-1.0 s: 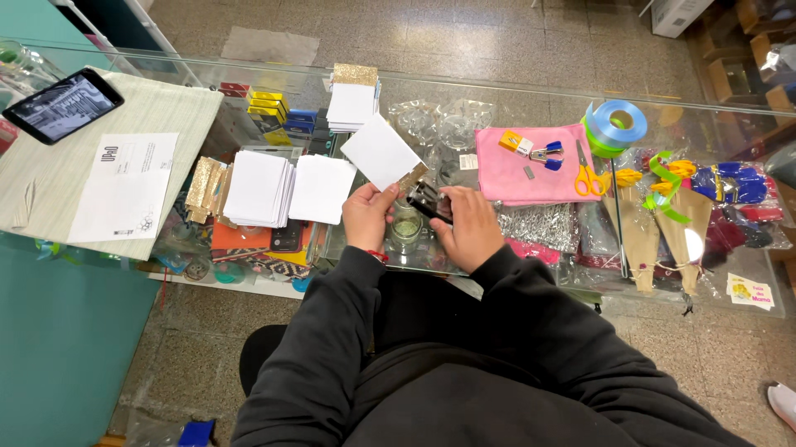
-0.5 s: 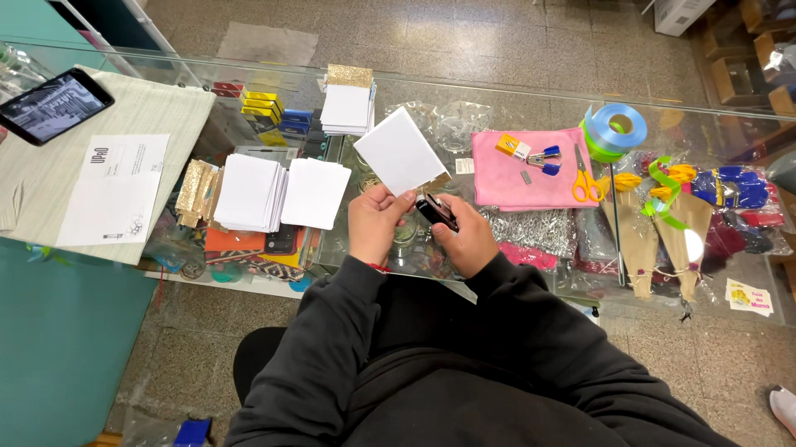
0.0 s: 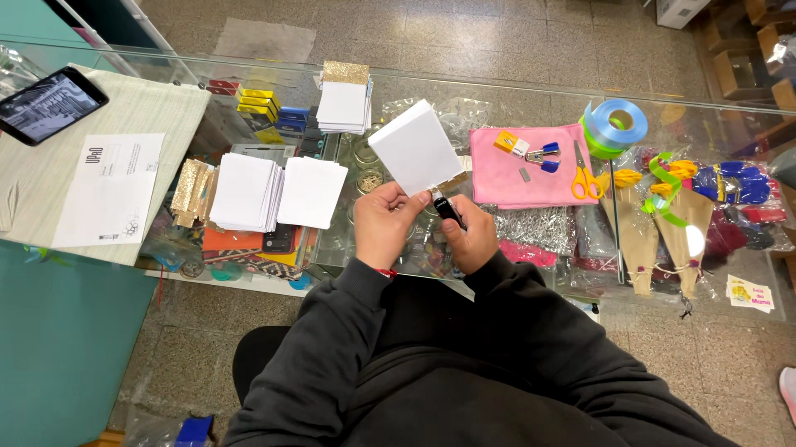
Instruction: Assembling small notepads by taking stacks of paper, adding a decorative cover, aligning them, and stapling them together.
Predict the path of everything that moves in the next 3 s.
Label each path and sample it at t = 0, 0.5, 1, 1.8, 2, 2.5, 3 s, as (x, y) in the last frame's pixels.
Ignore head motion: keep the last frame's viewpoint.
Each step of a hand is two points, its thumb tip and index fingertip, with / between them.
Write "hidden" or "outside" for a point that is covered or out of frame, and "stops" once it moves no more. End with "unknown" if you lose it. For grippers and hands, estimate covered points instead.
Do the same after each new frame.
white notepad with gold glitter strip: (417, 150) (419, 155) (416, 148) (384, 155) (393, 158) (412, 184) (425, 150)
black and chrome stapler: (448, 210) (448, 208) (444, 208) (416, 220) stops
left hand: (425, 193)/(419, 193) (462, 212)/(450, 192) (413, 186)/(422, 195) (389, 185)/(387, 178) (390, 193)/(385, 184) (383, 195)/(385, 192) (400, 171)/(371, 130)
right hand: (442, 220)/(442, 216) (450, 211)/(449, 229) (446, 223)/(430, 210) (407, 240)/(427, 205) (408, 240)/(427, 204) (420, 215)/(443, 183) (448, 163)/(443, 155)

